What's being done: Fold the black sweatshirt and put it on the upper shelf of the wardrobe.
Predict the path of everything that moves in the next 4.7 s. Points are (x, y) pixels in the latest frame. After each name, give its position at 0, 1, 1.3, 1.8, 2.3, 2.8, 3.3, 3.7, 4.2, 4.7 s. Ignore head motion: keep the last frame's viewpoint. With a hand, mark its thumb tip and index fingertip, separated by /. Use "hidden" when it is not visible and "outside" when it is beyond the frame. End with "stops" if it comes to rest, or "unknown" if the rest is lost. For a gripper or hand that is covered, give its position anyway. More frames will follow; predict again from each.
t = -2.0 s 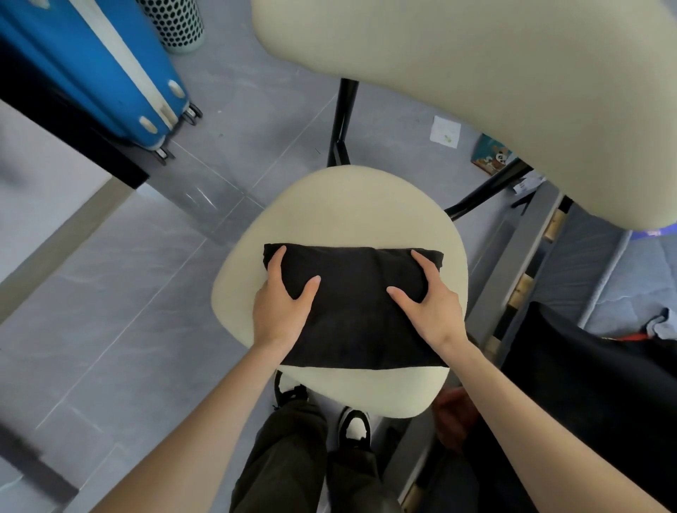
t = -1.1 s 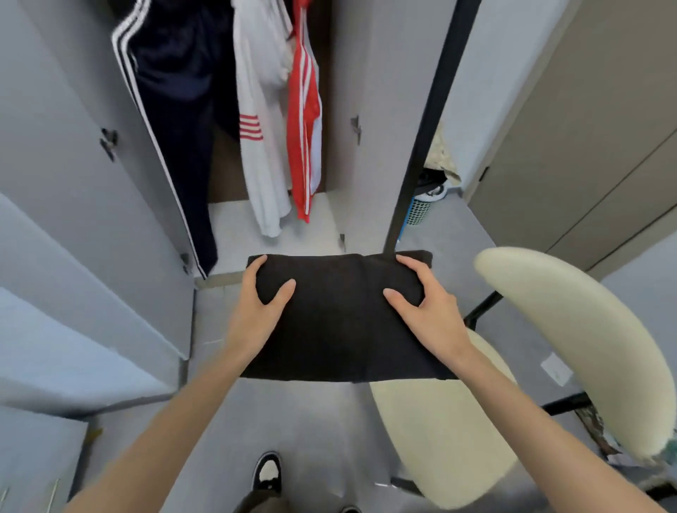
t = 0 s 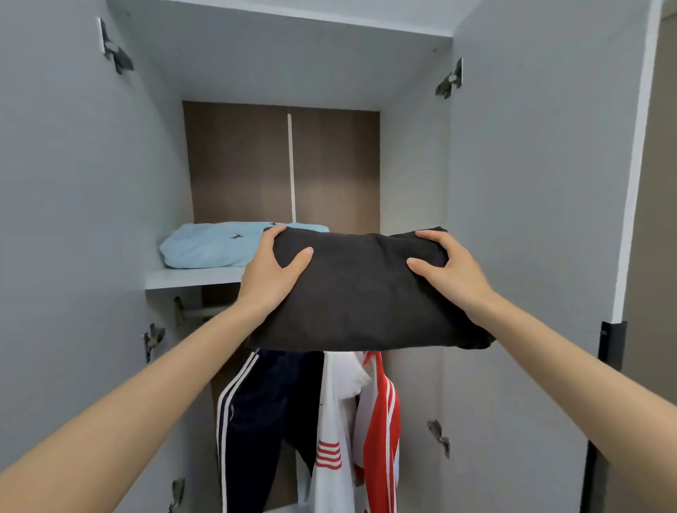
plain black sweatshirt: (365, 291) (375, 243) (373, 249) (377, 252) (378, 249) (382, 247) (382, 247) (382, 247) (382, 247) hidden
left hand: (310, 244)/(287, 221) (352, 223)/(350, 213) (346, 231)/(342, 228) (364, 237)/(355, 234) (362, 237)/(355, 234) (377, 236)/(374, 221) (383, 255)/(379, 233) (437, 327)/(434, 298) outside unknown
right hand: (410, 257)/(415, 231) (399, 222)/(396, 211) (392, 231)/(390, 221) (384, 233)/(379, 236) (392, 237)/(389, 234) (407, 233)/(400, 223) (419, 256)/(409, 242) (493, 341)/(479, 324) outside unknown

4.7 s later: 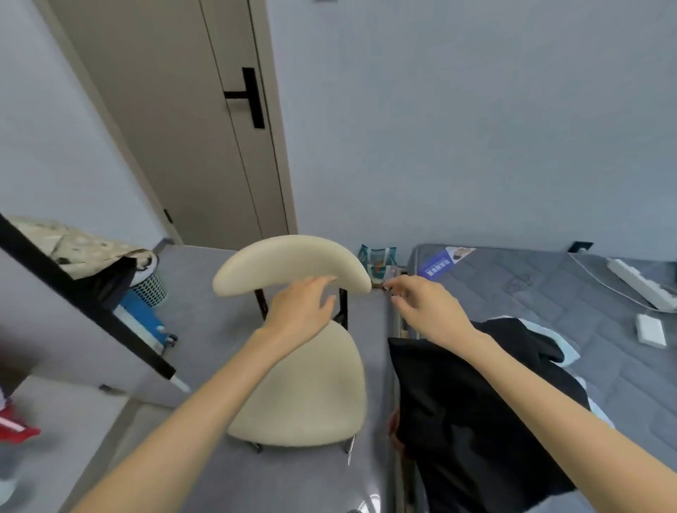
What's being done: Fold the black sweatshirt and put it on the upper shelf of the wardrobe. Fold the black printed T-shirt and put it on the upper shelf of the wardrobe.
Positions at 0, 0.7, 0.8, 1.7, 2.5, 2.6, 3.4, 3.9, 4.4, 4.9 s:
black shirt with teddy bear print: (481, 418) (481, 418) (481, 418) (479, 406) (467, 389) (457, 371) (307, 282) (289, 258) (301, 326) (283, 344)
left hand: (333, 291)/(334, 269) (443, 351)/(445, 335) (451, 346)/(454, 331) (486, 373)/(503, 363) (459, 322)/(461, 316) (443, 314)/(442, 306) (279, 242)/(254, 208) (226, 220)/(245, 217) (240, 286)/(250, 285) (256, 286)/(241, 279)
right hand: (396, 294)/(384, 282) (521, 385)/(534, 363) (525, 383)/(543, 364) (556, 387)/(569, 378) (519, 316)/(524, 313) (501, 291)/(509, 288) (259, 127)/(265, 135) (293, 101)/(309, 136) (279, 197)/(291, 216) (258, 242)/(262, 247)

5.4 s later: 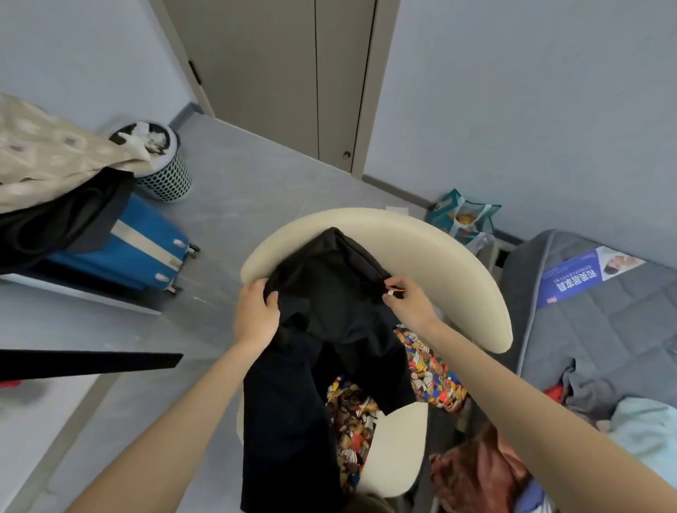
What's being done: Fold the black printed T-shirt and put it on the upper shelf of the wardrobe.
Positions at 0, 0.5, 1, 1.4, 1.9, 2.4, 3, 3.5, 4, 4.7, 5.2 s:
black shirt with teddy bear print: (330, 360) (318, 373) (320, 379) (319, 388) (343, 418) (334, 410) (332, 396) (337, 395) (342, 370) (350, 371) (353, 383)
left hand: (273, 290)/(270, 282) (304, 399)/(305, 369) (293, 447)/(292, 392) (292, 453)/(291, 416) outside/(263, 468) (294, 480)/(310, 445) (313, 425)/(318, 398) (344, 381)/(357, 353) (399, 367)/(410, 346) (400, 371)/(412, 350) (376, 362)/(383, 351)
right hand: (384, 295)/(384, 284) (375, 406)/(374, 399) (341, 439)/(374, 431) (359, 452)/(370, 432) (424, 499)/(438, 476) (372, 480)/(365, 448) (387, 418)/(404, 415) (434, 369)/(440, 366) (432, 377)/(422, 386) (466, 369)/(452, 366) (423, 385)/(442, 349)

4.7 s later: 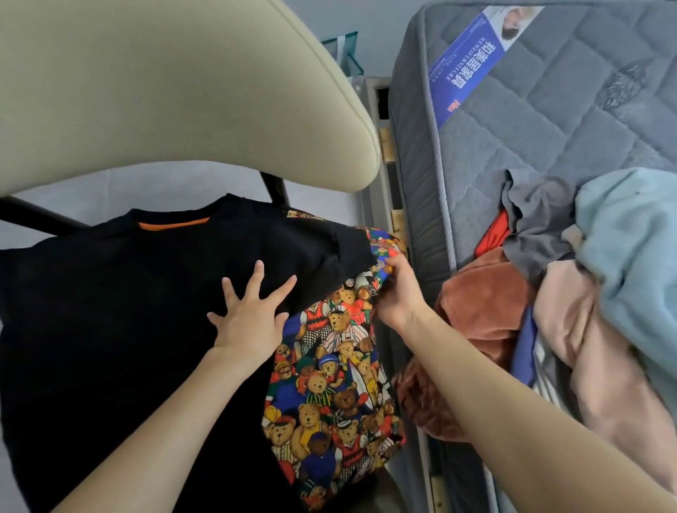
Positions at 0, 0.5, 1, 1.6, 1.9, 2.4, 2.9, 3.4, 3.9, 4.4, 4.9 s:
black shirt with teddy bear print: (201, 354) (193, 378) (172, 398) (189, 399) (181, 412) (137, 492) outside outside (119, 423) (164, 391) (199, 369)
left hand: (285, 310)/(292, 271) (227, 321)/(239, 297) (196, 329)/(178, 283) (131, 361)/(148, 348) (117, 381)/(114, 351) (227, 355)/(198, 270) (333, 432)/(366, 334) unknown
right hand: (379, 257)/(362, 262) (312, 317)/(318, 245) (270, 381)/(221, 351) (289, 303)/(266, 249) (282, 307)/(269, 291) (339, 320)/(375, 352) (540, 311)/(466, 404) (53, 313)/(49, 326) (118, 317)/(101, 279) (203, 318)/(191, 293) (241, 255)/(241, 202)

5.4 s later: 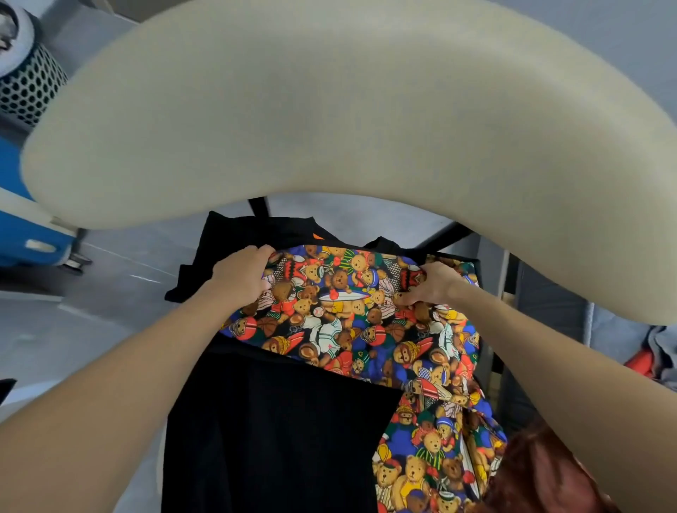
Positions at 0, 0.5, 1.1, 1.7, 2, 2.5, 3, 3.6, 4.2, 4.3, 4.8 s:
black shirt with teddy bear print: (328, 376) (312, 429) (313, 438) (314, 455) (309, 443) (301, 476) (308, 503) (309, 468) (312, 437) (314, 431) (316, 433)
left hand: (269, 279)/(270, 247) (242, 373)/(239, 366) (265, 362)/(253, 273) (214, 336)/(220, 318) (182, 286)/(201, 233) (21, 184)/(75, 105) (185, 415)/(225, 398) (271, 447)/(273, 383) (266, 370)/(264, 315) (255, 354)/(259, 294) (224, 352)/(223, 325)
right hand: (392, 300)/(415, 277) (381, 374)/(392, 350) (384, 379)/(403, 341) (428, 341)/(419, 326) (478, 271)/(472, 249) (641, 189)/(638, 128) (462, 428)/(452, 420) (378, 438)/(370, 390) (401, 385)/(400, 340) (399, 363)/(396, 312) (391, 365)/(397, 336)

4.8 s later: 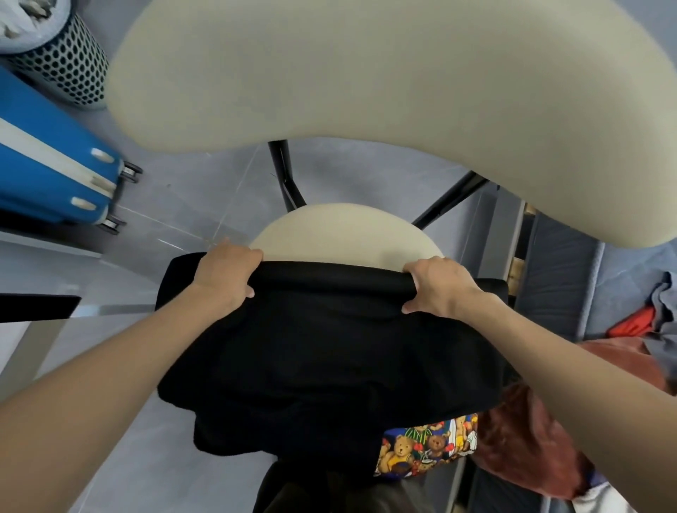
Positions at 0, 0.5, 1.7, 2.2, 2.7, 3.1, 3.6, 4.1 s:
black shirt with teddy bear print: (330, 358) (332, 323) (341, 365) (338, 355) (331, 353) (325, 369) (321, 365) (322, 362)
left hand: (251, 287)/(250, 264) (218, 219)/(240, 195) (196, 332)/(168, 306) (195, 282)/(183, 293) (139, 306)/(145, 314) (271, 357)/(267, 317) (338, 354)/(335, 310) (411, 344)/(390, 300)
right hand: (399, 304)/(406, 280) (446, 229)/(434, 200) (308, 373)/(298, 334) (249, 300)/(260, 274) (263, 287)/(264, 274) (312, 339)/(307, 303) (464, 331)/(472, 306) (488, 287)/(487, 289)

